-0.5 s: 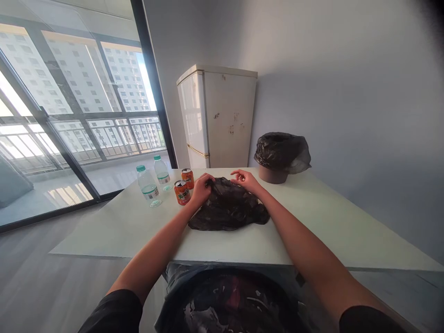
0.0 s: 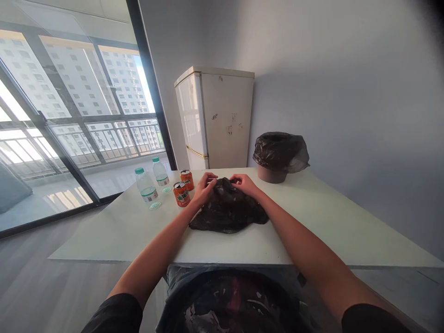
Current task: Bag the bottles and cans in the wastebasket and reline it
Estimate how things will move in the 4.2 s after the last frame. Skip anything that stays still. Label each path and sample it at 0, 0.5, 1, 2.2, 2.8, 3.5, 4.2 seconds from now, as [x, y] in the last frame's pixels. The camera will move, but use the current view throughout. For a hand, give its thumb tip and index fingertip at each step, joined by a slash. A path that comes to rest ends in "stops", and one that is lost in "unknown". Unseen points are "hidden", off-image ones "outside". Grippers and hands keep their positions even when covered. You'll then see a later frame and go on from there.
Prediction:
black plastic trash bag: [228, 208] [226, 211] [224, 213] [234, 215] [220, 244] [226, 239] [226, 206]
left hand: [215, 184]/[216, 179] [215, 188]/[217, 183] [220, 190]/[219, 183] [219, 188]/[229, 193] [232, 200]/[225, 201] [233, 199]/[228, 205] [234, 204]/[230, 206]
right hand: [229, 184]/[229, 184] [225, 186]/[221, 178] [224, 190]/[221, 188] [244, 165]/[241, 168] [221, 195]/[221, 193] [218, 192]/[213, 196] [227, 184]/[218, 187]

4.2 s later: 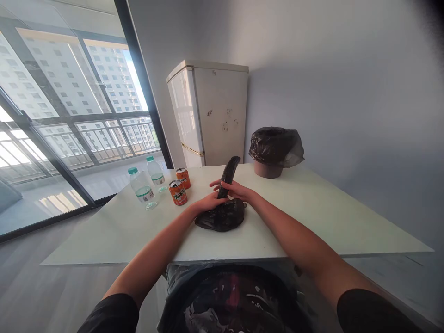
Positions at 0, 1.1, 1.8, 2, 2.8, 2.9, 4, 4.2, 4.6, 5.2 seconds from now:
black plastic trash bag: [223, 203] [232, 199] [235, 195] [237, 192] [237, 187] [237, 187] [232, 175] [224, 174] [225, 188] [216, 190]
left hand: [231, 201]/[227, 202] [227, 196]/[231, 195] [229, 218]/[231, 214] [227, 216]/[229, 212] [210, 209]/[211, 205] [210, 209]/[211, 205] [209, 196]/[208, 192] [209, 192]/[207, 188] [218, 208]/[217, 205] [219, 194]/[221, 202]
right hand: [223, 181]/[215, 185] [239, 159]/[236, 171] [248, 153]/[248, 165] unknown

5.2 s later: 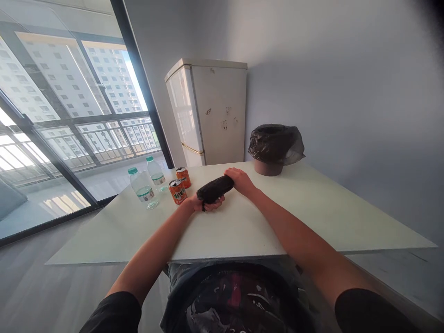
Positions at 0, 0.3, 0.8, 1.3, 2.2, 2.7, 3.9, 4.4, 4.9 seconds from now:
black plastic trash bag: [216, 189] [215, 186] [217, 191] [223, 193] [223, 179] [228, 182] [223, 179] [222, 175] [228, 174]
left hand: [219, 192]/[221, 201] [218, 191]/[222, 201] [215, 180]/[224, 202] [219, 210]/[226, 205] [212, 196]/[211, 191] [217, 201]/[216, 196] [214, 203]/[216, 197] [215, 199]/[218, 193] [223, 189]/[221, 190]
right hand: [229, 179]/[226, 179] [230, 178]/[226, 180] [230, 179]/[227, 183] [232, 174]/[227, 177] [232, 175]/[231, 165] [214, 195]/[207, 190] [257, 154]/[248, 164] [218, 177]/[212, 178] [226, 169]/[226, 170]

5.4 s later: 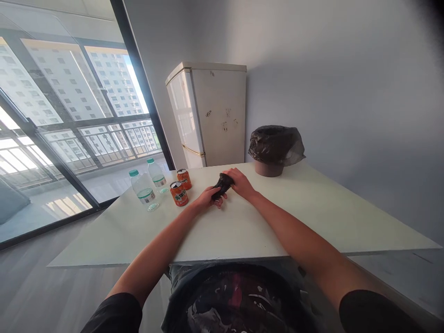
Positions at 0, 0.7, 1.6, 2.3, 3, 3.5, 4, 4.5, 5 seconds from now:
black plastic trash bag: [222, 186] [219, 191] [218, 183] [217, 180] [220, 182] [232, 189] [228, 193] stops
left hand: [221, 188]/[223, 191] [222, 188]/[224, 192] [218, 188]/[219, 188] [215, 181]/[213, 182] [211, 179]/[212, 182] [213, 180]/[214, 187] stops
right hand: [228, 180]/[222, 176] [222, 182]/[218, 180] [227, 174]/[222, 173] [223, 182]/[221, 178] [223, 181]/[222, 179] [232, 195]/[232, 191] [222, 182]/[225, 183] [221, 191]/[226, 184] [224, 184]/[225, 177]

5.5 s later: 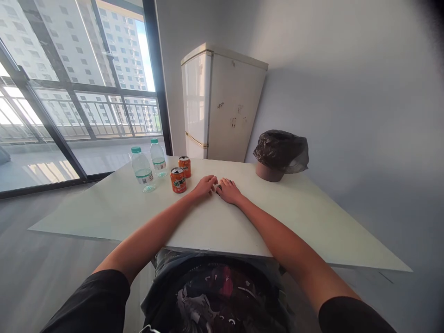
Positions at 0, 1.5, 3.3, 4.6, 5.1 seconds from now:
black plastic trash bag: [220, 190] [296, 204] stops
right hand: [217, 188]/[220, 181] [298, 195]/[293, 186] [125, 157]/[126, 144] [180, 123]/[178, 115] [149, 146]/[147, 130]

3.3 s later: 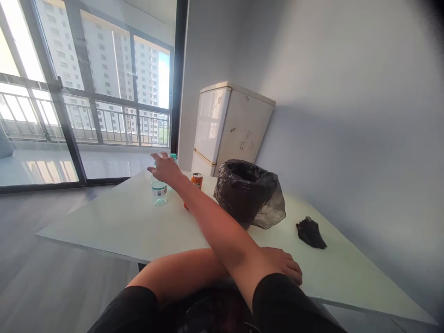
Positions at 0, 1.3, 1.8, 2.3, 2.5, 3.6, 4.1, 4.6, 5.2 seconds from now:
clear bottle with teal cap: [173, 165] [173, 165] [173, 165] [173, 172] [154, 151] [247, 175] stops
orange soda can: [186, 204] [186, 204] [186, 204] [186, 204] [186, 204] [186, 204] [190, 198] [189, 200] [220, 139]
right hand: [149, 169]/[151, 157] [210, 146]/[207, 139] [169, 161]/[169, 146] [173, 166]/[166, 161] [177, 149]/[176, 144] [217, 143]/[211, 137] [184, 197]/[188, 185] [183, 194]/[186, 185] [219, 150]/[217, 145]

